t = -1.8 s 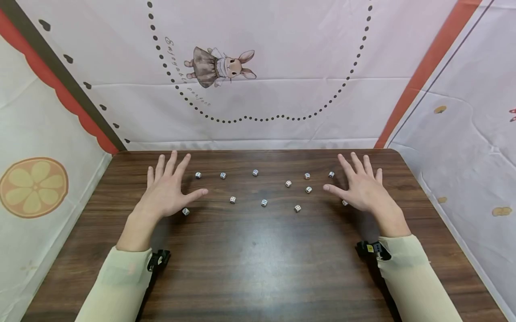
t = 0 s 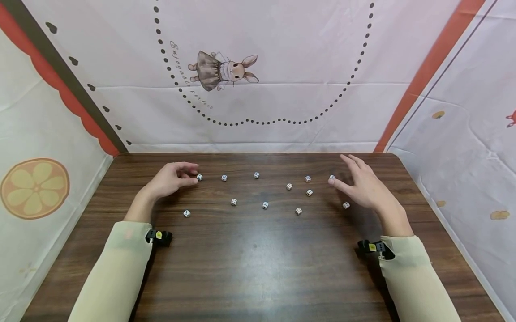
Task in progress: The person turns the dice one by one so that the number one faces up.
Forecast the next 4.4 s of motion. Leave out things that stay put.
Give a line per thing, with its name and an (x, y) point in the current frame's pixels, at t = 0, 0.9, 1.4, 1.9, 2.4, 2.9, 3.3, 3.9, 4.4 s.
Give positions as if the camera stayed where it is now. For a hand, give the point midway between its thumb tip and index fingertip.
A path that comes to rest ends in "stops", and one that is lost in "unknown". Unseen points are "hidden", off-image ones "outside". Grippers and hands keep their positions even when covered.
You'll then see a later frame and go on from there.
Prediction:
left hand: (194, 174) (196, 183) (193, 185) stops

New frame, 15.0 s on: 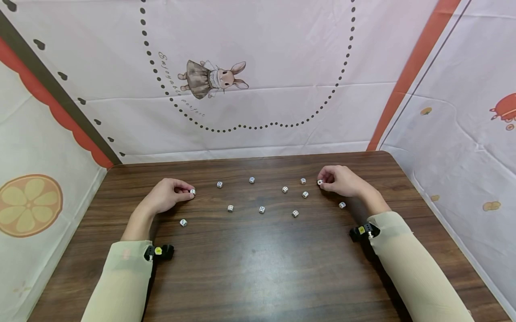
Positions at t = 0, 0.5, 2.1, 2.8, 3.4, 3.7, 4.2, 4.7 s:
small white die: (342, 205) (342, 205) (342, 205) (341, 204) (324, 193) stops
right hand: (318, 184) (318, 185) (337, 203) (336, 207) (323, 195) stops

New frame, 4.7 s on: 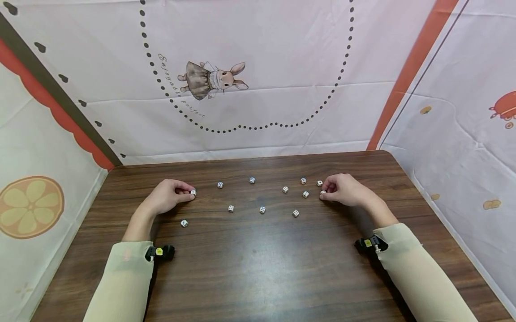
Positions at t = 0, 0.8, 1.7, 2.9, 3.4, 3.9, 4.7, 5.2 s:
right hand: (320, 195) (320, 194) (322, 196) (303, 179) (298, 184) stops

